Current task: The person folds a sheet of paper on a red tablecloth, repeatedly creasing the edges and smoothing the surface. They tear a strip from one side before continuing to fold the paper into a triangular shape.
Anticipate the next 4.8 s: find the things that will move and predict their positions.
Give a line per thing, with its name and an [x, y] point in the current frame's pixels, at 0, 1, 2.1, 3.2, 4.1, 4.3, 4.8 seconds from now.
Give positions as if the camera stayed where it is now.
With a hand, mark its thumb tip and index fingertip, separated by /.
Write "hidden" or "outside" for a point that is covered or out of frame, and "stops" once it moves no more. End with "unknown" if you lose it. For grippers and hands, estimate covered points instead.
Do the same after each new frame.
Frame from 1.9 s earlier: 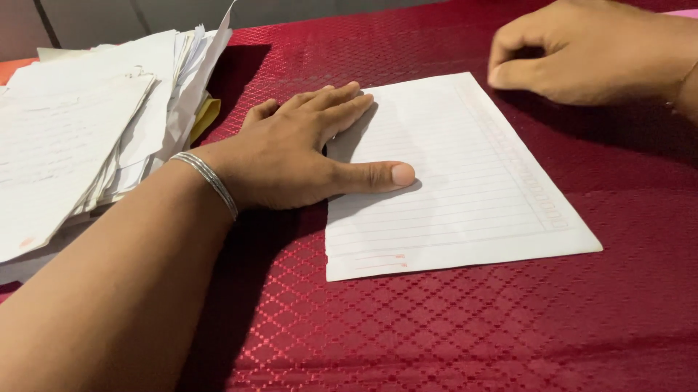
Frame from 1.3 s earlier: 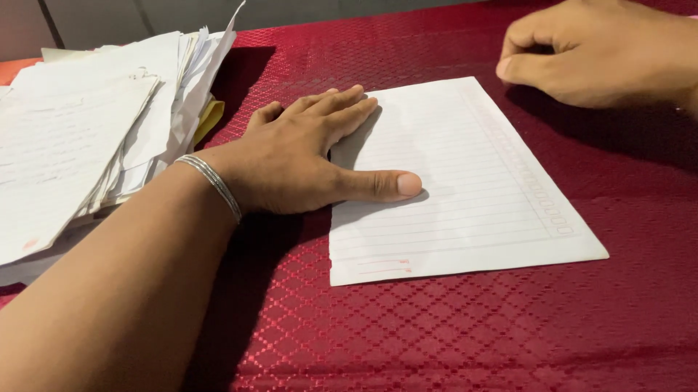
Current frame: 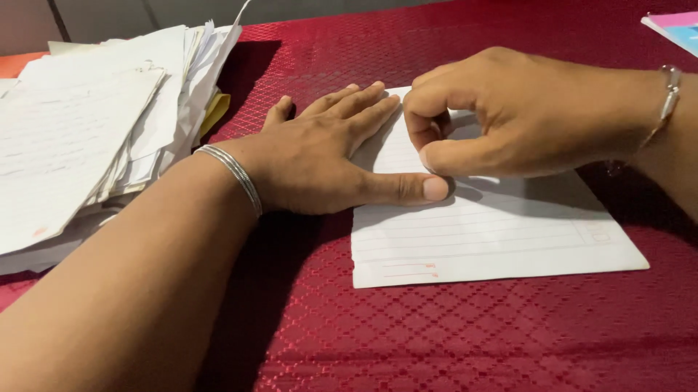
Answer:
white lined sheet of paper: [474, 187] [475, 188] [476, 185] [479, 185] [442, 178] [447, 179] [414, 180]
left hand: [422, 200]/[386, 100] [426, 205]/[384, 103] [426, 201]/[384, 101] [427, 203]/[386, 101] [389, 196]/[348, 101] [398, 200]/[353, 100] [415, 157]/[382, 92]
right hand: [445, 156]/[447, 148] [460, 95]/[471, 117] [458, 99]/[464, 111] [482, 79]/[481, 89] [492, 73]/[495, 73] [443, 102]/[447, 104] [441, 188]/[428, 117]

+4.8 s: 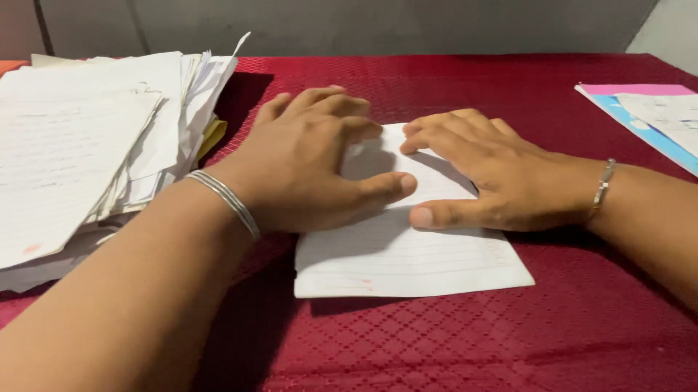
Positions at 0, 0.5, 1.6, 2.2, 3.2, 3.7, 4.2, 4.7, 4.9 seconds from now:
white lined sheet of paper: [400, 209] [392, 212] [393, 204] [394, 204] [415, 209] [420, 211] [418, 212] [416, 211] [415, 235]
left hand: [404, 190]/[374, 129] [325, 134]/[304, 137] [340, 115]/[305, 130] [390, 115]/[357, 128] [353, 92]/[320, 136] [351, 93]/[316, 129] [357, 93]/[322, 153] [355, 119]/[311, 151] [438, 157]/[412, 163]
right hand: [424, 218]/[412, 152] [422, 228]/[405, 149] [424, 224]/[408, 141] [422, 223]/[407, 141] [444, 229]/[420, 136] [447, 231]/[421, 138] [446, 232]/[419, 137] [444, 229]/[418, 137] [448, 229]/[436, 177]

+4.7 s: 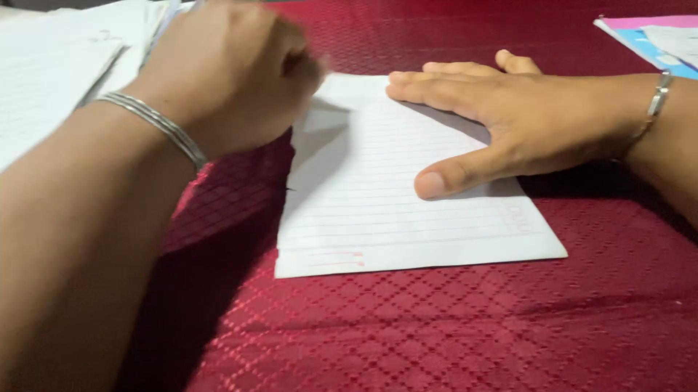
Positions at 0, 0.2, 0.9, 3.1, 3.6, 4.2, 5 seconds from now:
white lined sheet of paper: [401, 172] [400, 196] [414, 167] [423, 194] [419, 192] [429, 181] [424, 188]
left hand: [328, 65]/[282, 106] [420, 103]/[393, 114] [361, 78]/[361, 76] [436, 128]/[411, 128] [419, 129]/[404, 124] [372, 104]/[350, 114] [475, 85]/[439, 96]
right hand: [430, 189]/[403, 90] [435, 190]/[426, 138] [442, 203]/[401, 94] [455, 217]/[423, 129] [458, 215]/[422, 132] [457, 211]/[409, 109] [449, 211]/[423, 147]

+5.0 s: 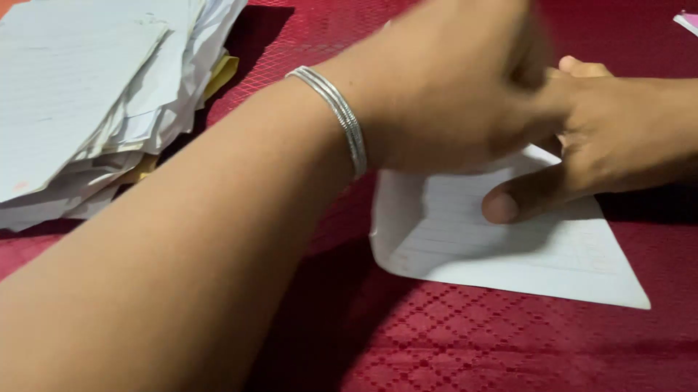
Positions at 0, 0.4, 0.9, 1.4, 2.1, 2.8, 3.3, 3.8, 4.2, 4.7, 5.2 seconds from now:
white lined sheet of paper: [485, 187] [483, 156] [506, 180] [486, 181] [485, 166] [489, 173] [481, 174] [479, 179] [477, 177] [474, 175] [477, 170]
left hand: [576, 72]/[523, 85] [406, 152]/[392, 87] [426, 164]/[394, 60] [402, 165]/[386, 70] [408, 150]/[381, 58] [405, 151]/[382, 61] [400, 156]/[379, 64] [397, 160]/[377, 64] [398, 158]/[376, 64] [394, 157]/[373, 67] [399, 155]/[374, 64]
right hand: [510, 215]/[477, 144] [522, 159]/[481, 76] [520, 64]/[525, 72] [524, 59]/[525, 72] [542, 24]/[546, 46] [453, 103]/[455, 115] [453, 107]/[456, 111] [454, 97]/[456, 106] [544, 35]/[553, 49] [545, 42]/[549, 56] [521, 58]/[525, 69]

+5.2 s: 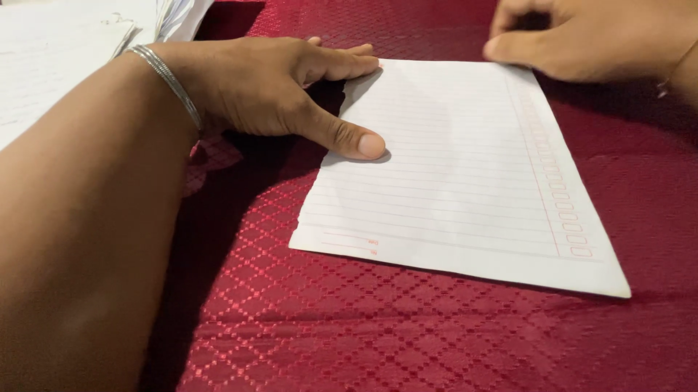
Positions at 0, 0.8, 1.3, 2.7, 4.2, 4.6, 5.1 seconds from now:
white lined sheet of paper: [454, 166] [452, 166] [456, 164] [468, 165] [487, 183] [458, 173] [446, 183]
left hand: [375, 154]/[350, 66] [373, 153]/[350, 64] [374, 151]/[353, 68] [383, 156]/[362, 71] [384, 129]/[348, 88] [352, 132]/[382, 94] [370, 126]/[379, 86]
right hand: [492, 55]/[497, 64] [439, 71]/[450, 84] [489, 45]/[497, 55] [437, 85]/[451, 93] [408, 133]/[426, 125] [459, 73]/[469, 86] [471, 62]/[487, 73]

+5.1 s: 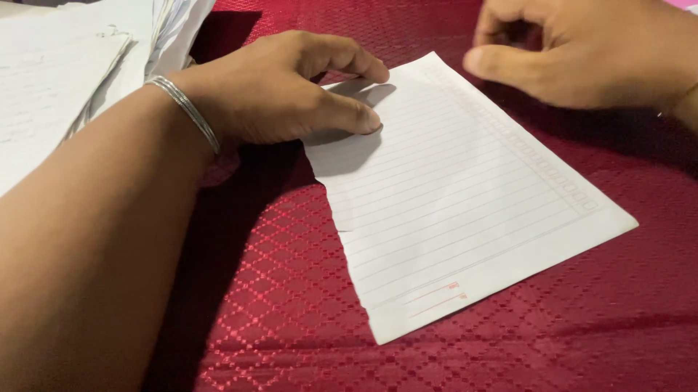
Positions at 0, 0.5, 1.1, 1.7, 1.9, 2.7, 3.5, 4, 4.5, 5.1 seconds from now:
white lined sheet of paper: [447, 183] [436, 184] [424, 162] [429, 168] [431, 160] [411, 146] [417, 142] [417, 147] [419, 150] [426, 158]
left hand: [370, 128]/[378, 86] [365, 109]/[387, 78] [375, 104]/[378, 74] [372, 115]/[362, 72] [375, 112]/[360, 54] [368, 102]/[346, 64] [362, 108]/[339, 61] [365, 114]/[345, 62] [365, 116]/[345, 66] [367, 121]/[350, 67]
right hand: [470, 61]/[486, 72] [472, 48]/[491, 56] [472, 96]/[486, 104] [496, 72]/[511, 86] [404, 139]/[424, 141] [449, 71]/[468, 79] [465, 83]/[483, 88] [458, 79]/[464, 85] [480, 73]/[485, 95] [518, 45]/[520, 53]

